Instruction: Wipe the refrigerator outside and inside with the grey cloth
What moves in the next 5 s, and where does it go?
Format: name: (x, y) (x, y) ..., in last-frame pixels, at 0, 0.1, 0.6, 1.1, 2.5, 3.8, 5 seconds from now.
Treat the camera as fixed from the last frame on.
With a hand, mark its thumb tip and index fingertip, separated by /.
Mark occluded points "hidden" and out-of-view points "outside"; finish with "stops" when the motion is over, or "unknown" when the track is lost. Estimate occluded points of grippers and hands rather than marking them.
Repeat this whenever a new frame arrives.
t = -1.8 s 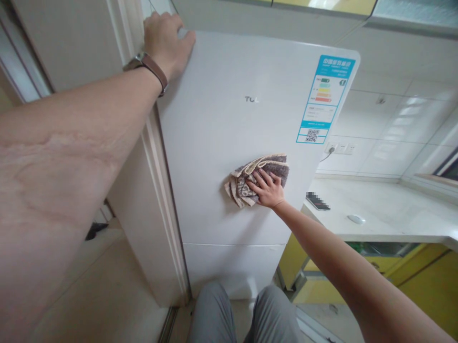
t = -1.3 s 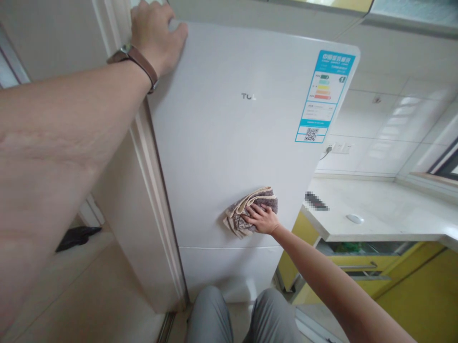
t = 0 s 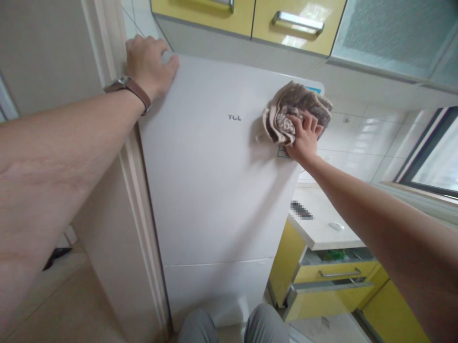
grey-brown patterned cloth: (296, 113) (296, 113) (289, 146) (285, 175) (263, 250) (255, 130) (248, 188)
left hand: (175, 59)/(169, 58) (172, 59)/(169, 57) (175, 58)/(169, 56) (175, 58)/(168, 57) (176, 59)/(175, 59) (182, 53)/(181, 64) (174, 59)/(168, 58)
right hand: (281, 137)/(286, 119) (281, 131)/(289, 113) (276, 160)/(279, 144) (274, 186)/(277, 171) (264, 256)/(261, 258) (244, 149)/(245, 127) (243, 202)/(239, 189)

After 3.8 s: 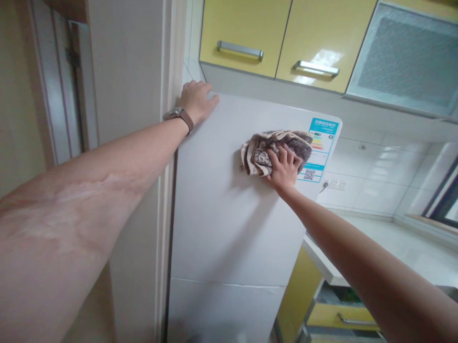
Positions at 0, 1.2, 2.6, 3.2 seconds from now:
grey-brown patterned cloth: (276, 153) (264, 206) (215, 163) (191, 261)
left hand: (224, 94)/(219, 99) (215, 96)/(209, 94) stops
right hand: (264, 169)/(266, 150) (258, 219)/(255, 206) (208, 186)/(201, 168) (190, 275)/(185, 272)

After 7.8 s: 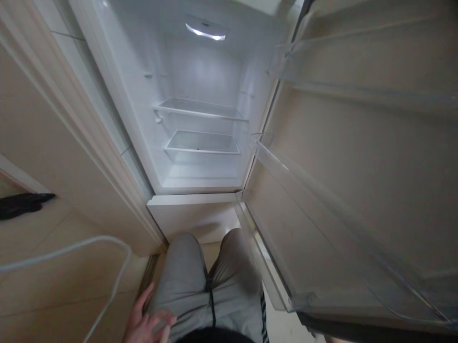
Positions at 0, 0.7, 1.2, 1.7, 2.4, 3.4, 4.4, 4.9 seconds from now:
grey-brown patterned cloth: hidden outside (247, 278) (217, 223) (266, 232) (259, 220) (259, 203) (246, 205)
white upper refrigerator door: hidden (407, 178) (407, 178) (407, 178) (382, 163) (383, 165) (378, 167) (370, 165)

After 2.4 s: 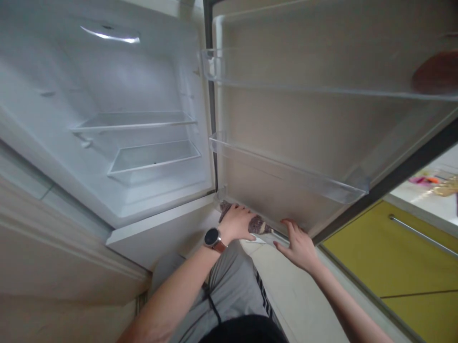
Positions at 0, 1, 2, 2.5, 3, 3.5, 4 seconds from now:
grey-brown patterned cloth: (243, 220) (235, 212) (229, 196) (219, 203) (208, 208) (209, 206) (234, 234)
left hand: (254, 237)/(256, 219) (247, 218)/(234, 215) (222, 186)/(221, 190) unknown

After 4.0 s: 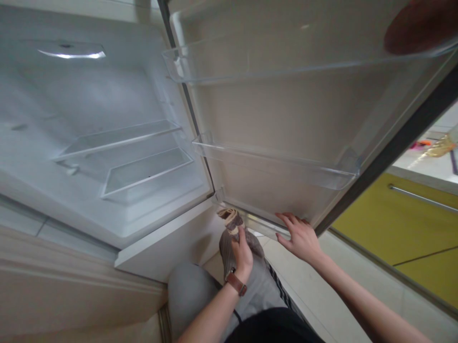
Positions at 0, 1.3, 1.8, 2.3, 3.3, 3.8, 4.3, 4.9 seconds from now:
grey-brown patterned cloth: (239, 232) (259, 246) (247, 206) (282, 234) (270, 228) (276, 228) (241, 215) (245, 212)
white upper refrigerator door: (279, 126) (277, 123) (271, 119) (273, 119) (271, 121) (269, 122) (271, 121) (272, 118)
left hand: (241, 226)/(245, 226) (256, 237)/(259, 236) (266, 223)/(261, 212) (319, 249)/(300, 237) (298, 233)/(282, 235) (293, 217)/(285, 225) (264, 213)/(250, 217) (273, 210)/(261, 216)
right hand: (279, 231)/(276, 215) (297, 231)/(292, 218) (365, 185)/(357, 178) (366, 194)/(353, 184) (368, 200)/(357, 187) (368, 200)/(355, 187) (368, 200)/(355, 188) (364, 187)/(350, 180)

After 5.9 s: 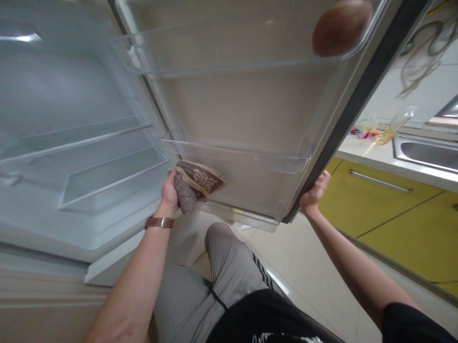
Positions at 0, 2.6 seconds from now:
grey-brown patterned cloth: (195, 183) (227, 205)
left hand: (173, 168)/(184, 171) (237, 208)/(233, 208)

